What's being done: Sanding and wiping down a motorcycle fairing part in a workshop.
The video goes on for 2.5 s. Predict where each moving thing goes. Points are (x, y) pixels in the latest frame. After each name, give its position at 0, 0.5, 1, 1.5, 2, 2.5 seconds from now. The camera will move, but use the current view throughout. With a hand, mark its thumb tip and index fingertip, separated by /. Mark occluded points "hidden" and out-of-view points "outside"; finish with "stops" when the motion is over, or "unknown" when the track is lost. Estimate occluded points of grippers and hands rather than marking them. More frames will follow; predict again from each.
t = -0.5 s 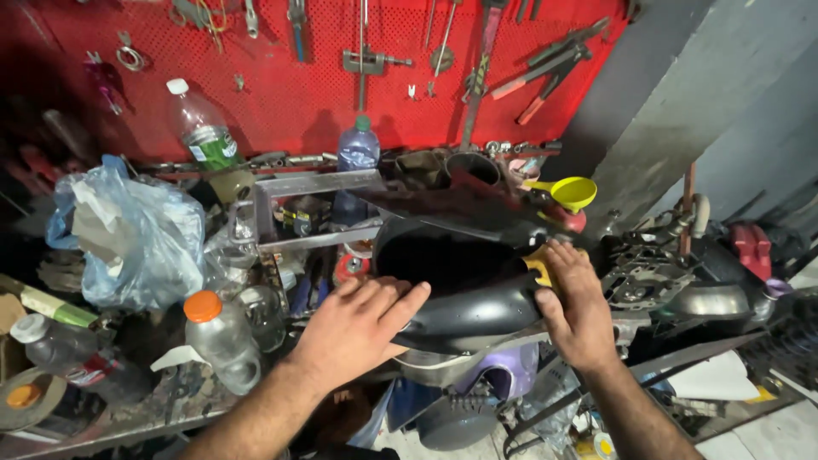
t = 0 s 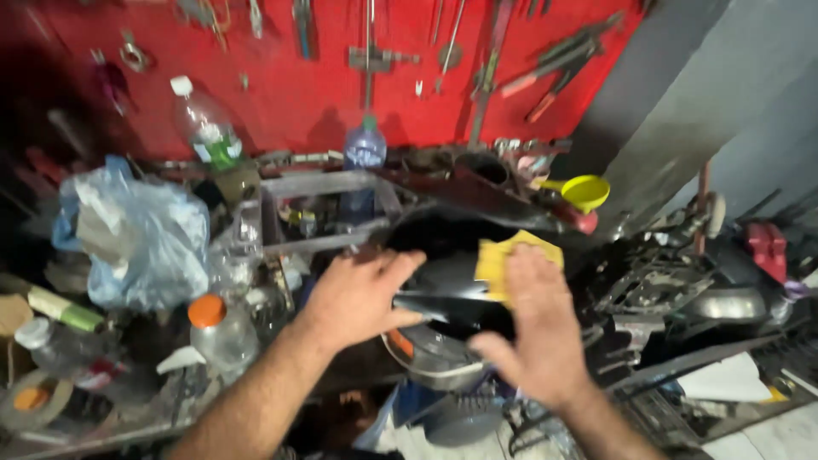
yellow sandpaper sheet: (518, 263) (565, 254) (529, 280) (479, 283) (406, 289) (546, 251)
left hand: (414, 327)/(414, 264) (410, 327)/(409, 266) (411, 325)/(406, 265) (393, 317)/(397, 262) (372, 298)/(389, 262) (402, 317)/(402, 257)
right hand: (474, 335)/(512, 259) (553, 300)/(573, 252) (509, 336)/(535, 271) (483, 314)/(476, 286) (406, 331)/(403, 298) (519, 293)/(541, 243)

